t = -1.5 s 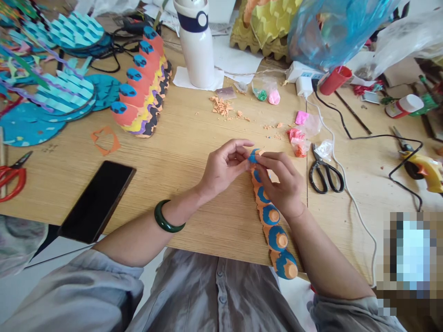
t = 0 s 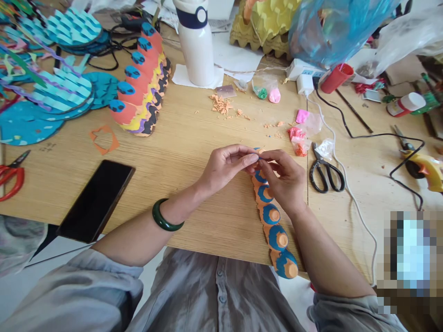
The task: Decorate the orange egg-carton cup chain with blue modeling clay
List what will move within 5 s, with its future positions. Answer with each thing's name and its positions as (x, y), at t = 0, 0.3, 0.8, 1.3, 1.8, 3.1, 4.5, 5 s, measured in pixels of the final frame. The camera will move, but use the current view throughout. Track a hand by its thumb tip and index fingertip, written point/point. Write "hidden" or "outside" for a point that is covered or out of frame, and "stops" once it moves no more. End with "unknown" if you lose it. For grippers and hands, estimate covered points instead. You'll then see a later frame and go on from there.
left hand: (263, 159)/(259, 156) (258, 154)/(253, 150) (243, 142)/(249, 142) (242, 154)/(248, 154) (247, 157)/(249, 157) (259, 159)/(252, 172) (258, 152)/(245, 167) (254, 156)/(247, 168)
right hand: (258, 162)/(256, 159) (264, 155)/(264, 158) (271, 149)/(273, 152) (272, 146)/(269, 151) (272, 148)/(270, 153) (265, 158)/(263, 156) (267, 157)/(261, 149) (260, 160)/(256, 166)

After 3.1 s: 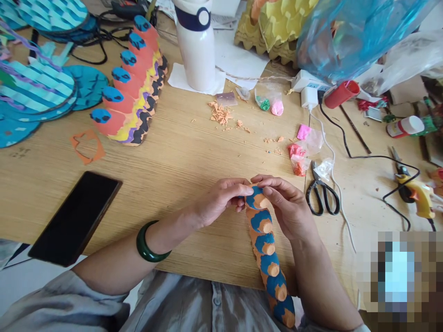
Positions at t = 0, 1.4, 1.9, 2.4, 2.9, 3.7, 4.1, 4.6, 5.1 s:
left hand: (257, 190)/(248, 200) (256, 183)/(241, 195) (251, 187)/(242, 196) (246, 197)/(236, 198) (251, 189)/(240, 195) (253, 196)/(251, 200) (252, 194)/(242, 202) (251, 205)/(236, 202) (256, 201)/(238, 205)
right hand: (263, 188)/(261, 186) (265, 188)/(259, 180) (257, 193)/(253, 193) (248, 197)/(246, 196) (252, 190)/(252, 197) (262, 188)/(259, 192) (256, 193)/(255, 200) (246, 194)/(247, 202) (248, 193)/(249, 202)

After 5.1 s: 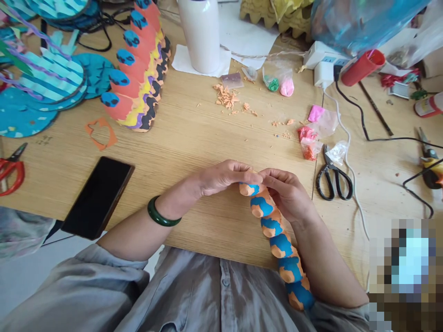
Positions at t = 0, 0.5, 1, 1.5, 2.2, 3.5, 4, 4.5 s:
orange and blue egg-carton cup chain: (276, 235) (276, 230) (271, 231) (290, 230) (287, 232) (278, 226) (276, 222) (275, 228)
left hand: (264, 180)/(246, 186) (260, 165)/(255, 177) (258, 157)/(258, 170) (257, 150)/(255, 167) (263, 162)/(262, 168) (260, 159)/(265, 147) (259, 159)/(263, 156) (261, 163)/(257, 169)
right hand: (256, 173)/(257, 183) (272, 164)/(267, 174) (268, 172)/(263, 172) (273, 162)/(265, 166) (275, 160)/(269, 163) (273, 160)/(269, 161) (272, 167)/(266, 165) (269, 164)/(264, 173)

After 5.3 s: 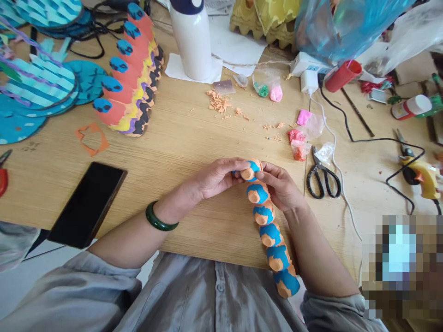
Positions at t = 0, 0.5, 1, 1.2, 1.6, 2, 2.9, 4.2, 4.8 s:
orange and blue egg-carton cup chain: (267, 226) (260, 210) (261, 210) (261, 210) (261, 210) (261, 210) (261, 210) (258, 213) (262, 215)
small lump of blue modeling clay: (236, 173) (222, 157) (238, 147) (248, 159) (254, 170) (254, 168) (234, 151) (229, 153) (232, 154)
left hand: (253, 162)/(246, 171) (246, 152)/(243, 154) (239, 147)/(246, 135) (249, 157)/(253, 135) (257, 166)/(262, 149) (258, 163)/(252, 164) (238, 149)/(243, 146) (252, 169)/(243, 149) (253, 169)/(245, 150)
right hand: (258, 170)/(253, 172) (255, 164)/(251, 158) (263, 164)/(257, 157) (262, 169)/(258, 159) (259, 169)/(258, 168) (257, 171)/(256, 165) (266, 159)/(263, 164) (265, 169)/(251, 159) (264, 160)/(256, 160)

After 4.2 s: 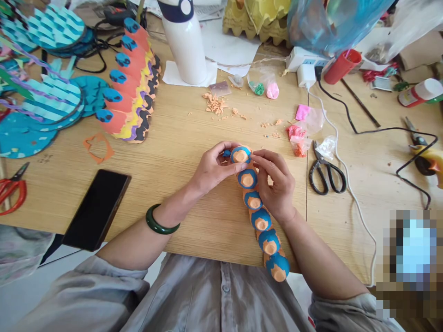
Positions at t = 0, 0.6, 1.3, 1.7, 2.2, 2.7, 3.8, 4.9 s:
orange and blue egg-carton cup chain: (257, 211) (261, 213) (260, 222) (259, 224) (259, 223) (259, 223) (260, 224) (261, 227)
small lump of blue modeling clay: (226, 153) (229, 154) (231, 158) (233, 160) (231, 159) (232, 157) (233, 161) (234, 162)
left hand: (250, 168)/(241, 149) (250, 167)/(242, 150) (254, 176)/(246, 157) (254, 177)/(247, 157) (255, 174)/(247, 155) (253, 176)/(247, 155) (255, 178)/(249, 158) (253, 176)/(250, 159)
right hand: (262, 167)/(247, 158) (260, 158)/(253, 158) (255, 161)/(252, 169) (255, 162)/(253, 171) (259, 160)/(258, 170) (258, 167)/(254, 167) (256, 165)/(253, 168) (256, 170)/(252, 176)

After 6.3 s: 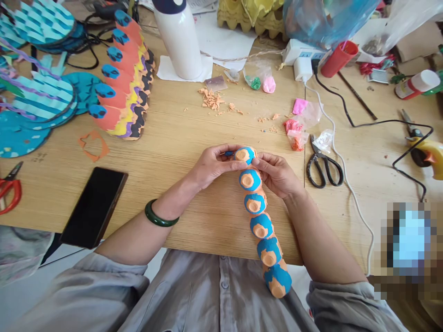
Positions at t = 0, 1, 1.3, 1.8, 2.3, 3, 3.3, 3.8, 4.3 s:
orange and blue egg-carton cup chain: (258, 216) (250, 211) (249, 208) (252, 211) (245, 206) (238, 211) (241, 212) (258, 203) (262, 206)
black-handled scissors: (323, 165) (323, 165) (323, 165) (323, 165) (323, 165) (324, 167) (321, 172) (281, 180) (261, 176)
left hand: (247, 166)/(244, 150) (246, 163)/(244, 146) (247, 162)/(244, 146) (242, 159)/(248, 149) (235, 142)/(231, 149) (226, 129)/(224, 147) (229, 130)/(223, 150) (232, 133)/(227, 149) (231, 134)/(229, 148)
right hand: (253, 159)/(251, 162) (252, 162)/(251, 157) (250, 161)/(250, 156) (252, 159)/(252, 158) (254, 153)/(252, 150) (319, 172)/(328, 160) (328, 156)/(311, 164) (274, 178)/(275, 164) (256, 175)/(251, 158)

